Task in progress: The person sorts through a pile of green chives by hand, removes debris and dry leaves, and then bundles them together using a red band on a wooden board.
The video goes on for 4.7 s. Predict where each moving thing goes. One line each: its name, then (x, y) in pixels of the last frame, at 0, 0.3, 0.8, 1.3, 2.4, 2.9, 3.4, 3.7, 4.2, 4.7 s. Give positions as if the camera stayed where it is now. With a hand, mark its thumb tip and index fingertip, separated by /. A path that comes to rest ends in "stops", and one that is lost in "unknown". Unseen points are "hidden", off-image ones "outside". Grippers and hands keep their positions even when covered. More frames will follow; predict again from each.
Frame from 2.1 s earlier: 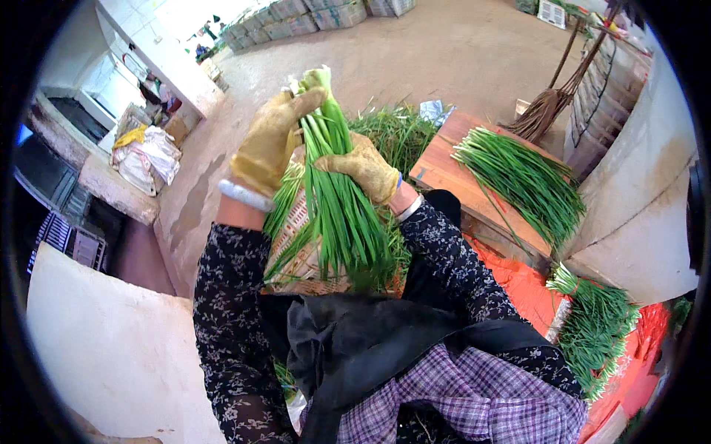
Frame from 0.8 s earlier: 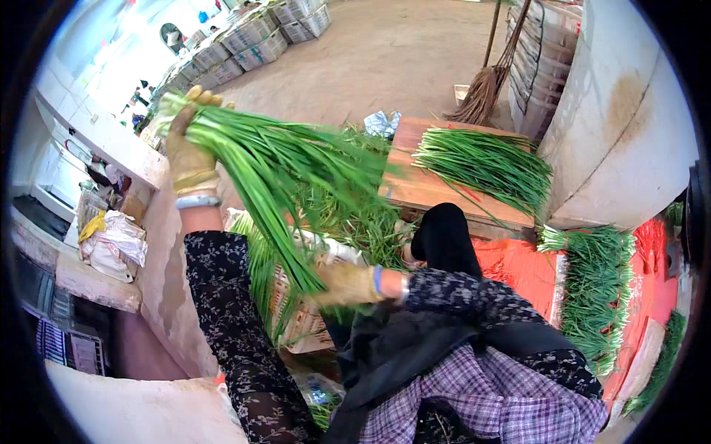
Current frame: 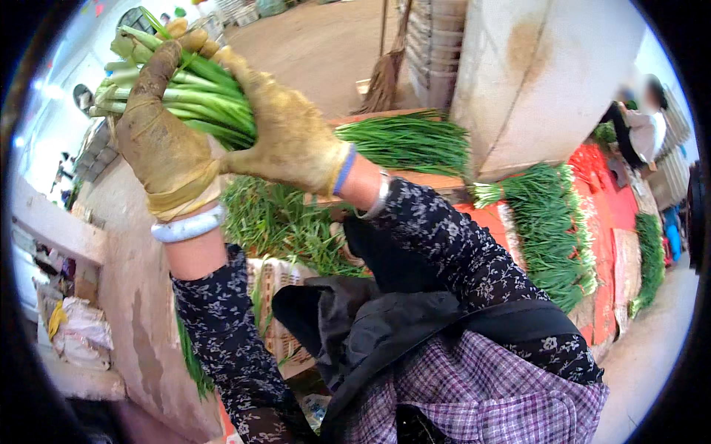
handful of green chives: (211, 102) (355, 143) (401, 125) (379, 133) (378, 133) hidden hidden hidden hidden hidden
large bunch of green chives: (402, 142) (402, 142) (402, 142) (402, 142) (402, 142) (367, 127) (376, 139) (372, 132) (380, 133) (378, 131)
left hand: (170, 68)/(181, 50) (321, 98)/(320, 88) (337, 197)/(326, 172) (344, 161)/(332, 155) (329, 183)/(320, 147) (367, 179)/(367, 136) (364, 175)/(370, 147) (366, 179)/(362, 146) (365, 176)/(363, 145) (364, 173)/(361, 142)
right hand: (223, 165)/(236, 55) (361, 172)/(367, 135) (413, 134)/(405, 113) (390, 143)/(381, 123) (390, 137)/(380, 121) (374, 132)/(373, 120) (366, 156)/(364, 156) (374, 147)/(370, 139) (398, 203)/(399, 193) (385, 177)/(380, 184)

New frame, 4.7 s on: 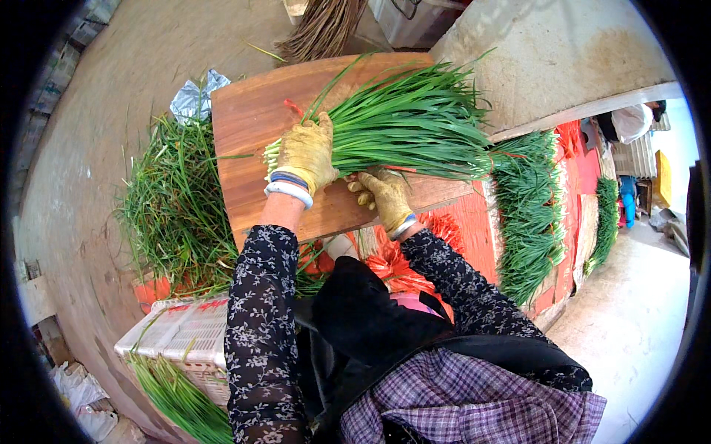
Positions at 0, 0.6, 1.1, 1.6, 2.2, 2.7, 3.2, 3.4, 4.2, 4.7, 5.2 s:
large bunch of green chives: (383, 133) (385, 133) (389, 133) (391, 134) (392, 137) (394, 134) (394, 131) (392, 133) (390, 132) (391, 144) (433, 105)
red band: (293, 108) (344, 190) (334, 145) (334, 146) (330, 146) (334, 147) (334, 146) (336, 153) (343, 134) (347, 154) (324, 183)
left hand: (330, 170)/(320, 114) (331, 170)/(321, 113) (306, 120)/(298, 109) (316, 104)/(305, 106) (319, 121)/(315, 119) (319, 119)/(313, 119) (323, 122)/(322, 119) (327, 118)/(324, 120) (331, 174)/(311, 116) (353, 133)/(325, 124) (377, 196)/(329, 110)
right hand: (364, 174)/(355, 182) (345, 199)/(340, 193) (329, 143)/(336, 138) (335, 151)/(335, 149) (325, 146)/(331, 145) (331, 148)/(335, 140) (330, 141)/(335, 137) (326, 142)/(333, 136) (347, 123)/(339, 118) (375, 186)/(354, 191) (383, 210)/(370, 198)

